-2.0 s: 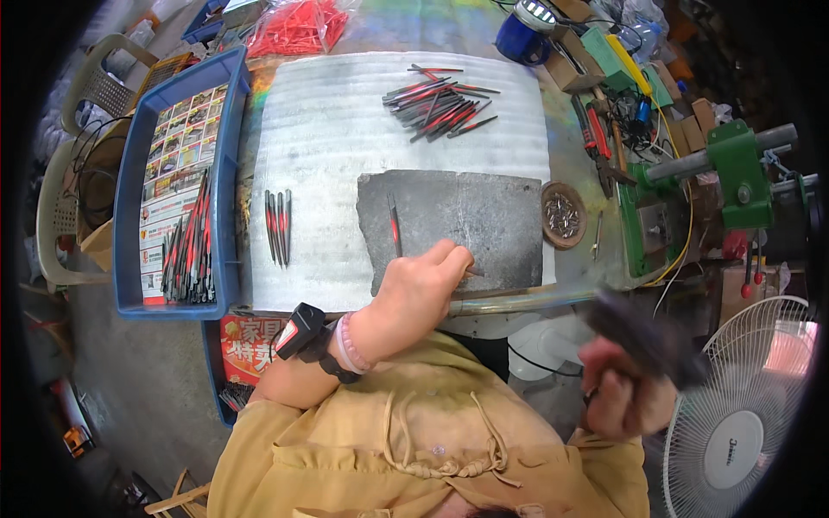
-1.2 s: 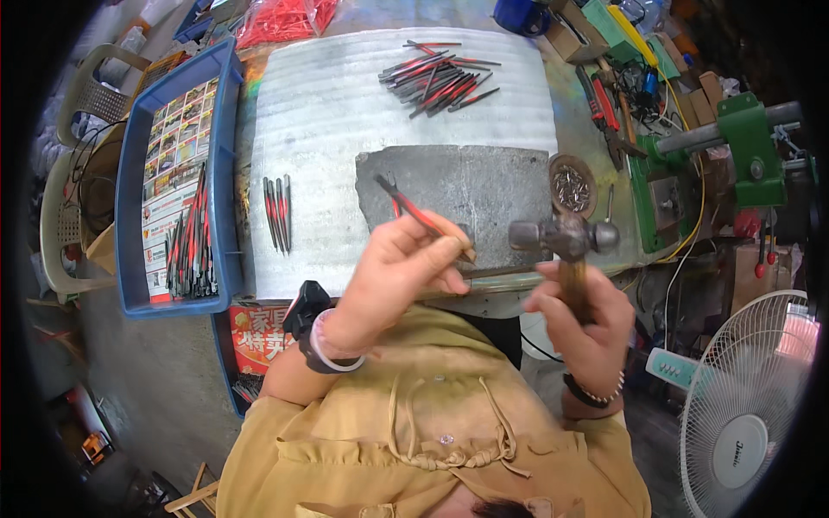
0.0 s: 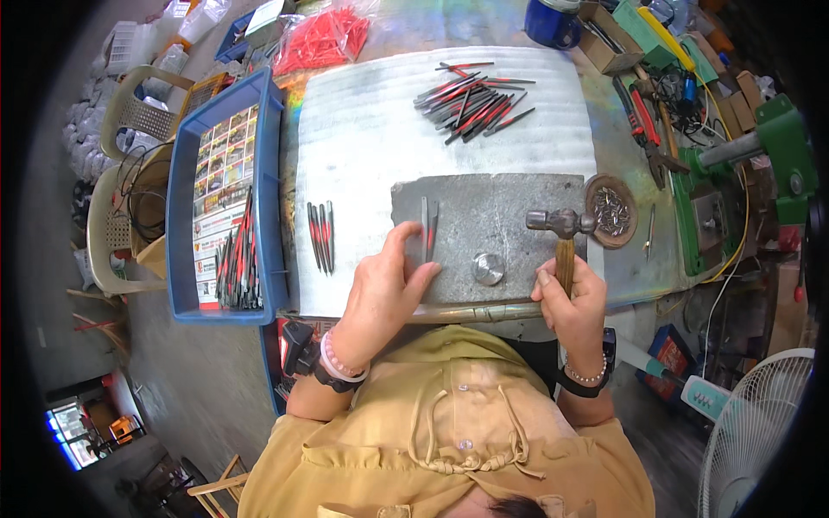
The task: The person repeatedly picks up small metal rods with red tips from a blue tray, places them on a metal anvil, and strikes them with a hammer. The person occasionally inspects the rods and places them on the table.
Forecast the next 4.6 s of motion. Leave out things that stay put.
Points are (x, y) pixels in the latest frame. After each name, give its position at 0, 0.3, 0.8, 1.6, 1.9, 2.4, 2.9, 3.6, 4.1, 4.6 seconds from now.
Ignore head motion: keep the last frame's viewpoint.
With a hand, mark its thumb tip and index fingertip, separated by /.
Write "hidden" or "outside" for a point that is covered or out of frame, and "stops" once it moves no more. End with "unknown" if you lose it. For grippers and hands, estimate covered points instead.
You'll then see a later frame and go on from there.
ball-peen hammer with wooden handle: (565, 249) (578, 241) (557, 254) (572, 255) (631, 204) (614, 192) (639, 193) (599, 239) (556, 270) (518, 274)
red and black metal rod (tweezers): hidden hidden (440, 76) (520, 333) (472, 296) (435, 297) (447, 295) (459, 262) (464, 271) (449, 275)
left hand: (431, 264)/(417, 230) (413, 183)/(410, 170) (430, 78)/(423, 76) (504, 362)/(512, 348) (462, 312)/(465, 301) (425, 299)/(429, 284) (449, 294)/(456, 284) (473, 278)/(489, 272) (466, 274)/(489, 275) (460, 277)/(476, 277)
right hand: (543, 272)/(541, 272) (557, 265)/(555, 265) (544, 271)/(545, 266) (545, 293)/(546, 298) (624, 217)/(629, 209) (614, 208)/(621, 208) (622, 208)/(626, 197) (570, 269)/(571, 268) (510, 295)/(518, 289) (491, 295)/(507, 283)

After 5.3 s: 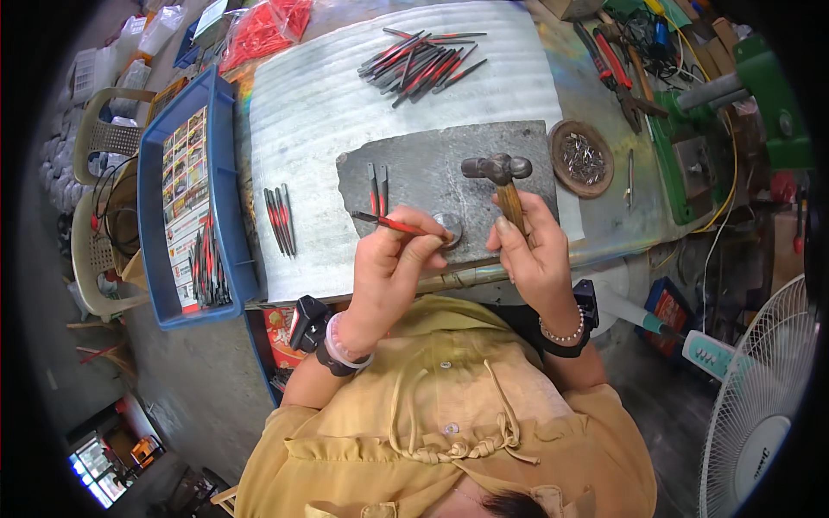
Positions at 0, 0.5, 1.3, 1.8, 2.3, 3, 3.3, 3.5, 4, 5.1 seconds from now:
ball-peen hammer with wooden handle: (508, 197) (506, 200) (489, 249) (536, 282) (535, 285) (568, 294) (512, 237) (476, 226) (536, 210) (519, 210)
red and black metal rod (tweezers): (399, 227) (404, 230) hidden hidden hidden hidden (364, 232) (363, 238) (333, 206) hidden
left hand: (431, 235)/(438, 233) (432, 234)/(439, 234) (445, 257)/(464, 237) (445, 249)/(458, 238) (448, 250)/(460, 237) (452, 247)/(457, 236) (390, 237)/(411, 234) (393, 246)/(410, 243) (367, 235)/(357, 214) (455, 83)/(447, 81)
right hand: (501, 221)/(496, 199) (495, 223)/(490, 205) (473, 282)/(481, 254) (541, 330)/(539, 271) (545, 338)/(541, 283) (551, 328)/(552, 272) (482, 290)/(479, 267) (450, 281)/(447, 273) (509, 240)/(508, 240) (507, 230)/(511, 222)

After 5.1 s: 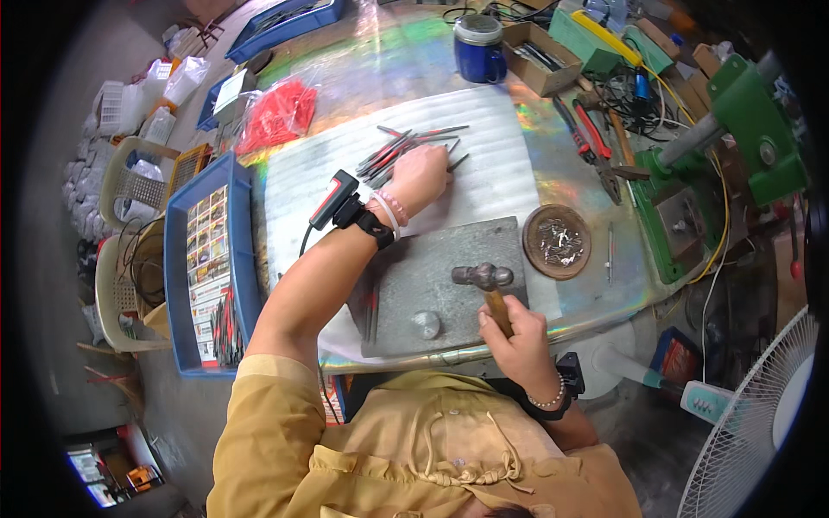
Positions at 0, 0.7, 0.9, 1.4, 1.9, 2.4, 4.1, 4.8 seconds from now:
ball-peen hammer with wooden handle: (494, 299) (578, 224) (569, 212) (576, 213) (571, 210) (570, 252) (477, 299) (481, 292)
red and black metal rod (tweezers): hidden (376, 342) (371, 355) (378, 356) (383, 350) (368, 335) (361, 326) (397, 318)
left hand: (443, 176)/(436, 174) (367, 342)/(352, 340) (371, 366)/(357, 360) (389, 355)/(390, 346) (397, 350)/(399, 339) (380, 345)/(399, 339) (376, 335)/(385, 330) (415, 324)/(422, 323)
right hand: (482, 318)/(486, 310) (572, 243)/(581, 235) (565, 234)/(574, 230) (570, 233)/(577, 233) (568, 231)/(575, 233) (542, 281)/(543, 264) (468, 324)/(470, 302) (467, 316)/(469, 302)

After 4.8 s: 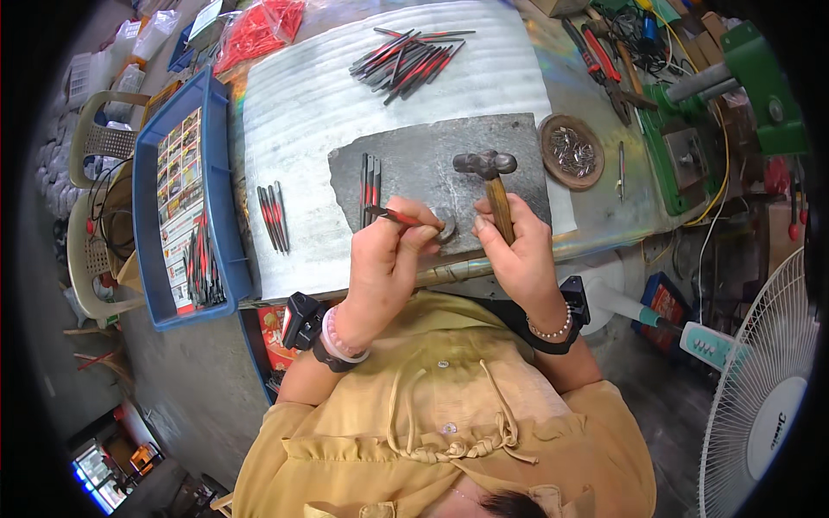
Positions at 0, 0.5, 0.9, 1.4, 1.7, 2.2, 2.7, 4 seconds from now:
ball-peen hammer with wooden handle: (496, 193) (493, 193) (492, 193) (485, 233) (504, 225) (515, 282) (558, 257) (517, 199)
red and black metal rod (tweezers): (403, 219) (398, 214) (424, 229) hidden hidden hidden hidden (401, 248)
left hand: (424, 226)/(432, 224) (422, 221)/(428, 220) (431, 232)/(442, 223) (444, 248)/(459, 228) (443, 248)/(455, 228) (432, 247)/(455, 228) (447, 238)/(451, 227) (400, 267)/(421, 257)
right hand: (481, 220)/(481, 206) (480, 221)/(481, 206) (480, 222)/(481, 207) (460, 261)/(469, 240) (483, 261)/(489, 234) (554, 348)/(558, 279) (555, 307)/(561, 236) (633, 173)/(639, 165)

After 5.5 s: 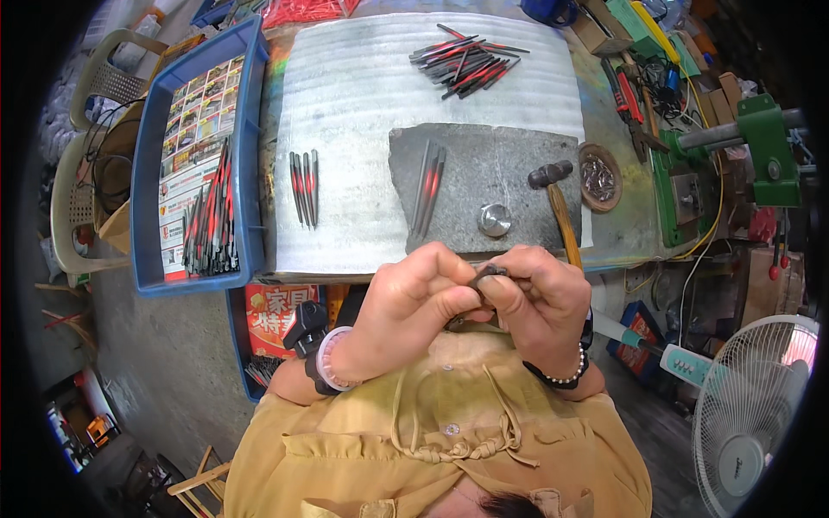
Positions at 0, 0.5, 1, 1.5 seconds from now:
red and black metal rod (tweezers): (474, 290) (463, 319) (459, 328) (464, 305)
left hand: (474, 293)/(462, 286) (471, 307)/(458, 302) (467, 320)/(453, 313) (466, 257)/(467, 272)
right hand: (481, 286)/(486, 278) (474, 288)/(486, 288) (466, 299)/(485, 297) (471, 231)/(484, 251)

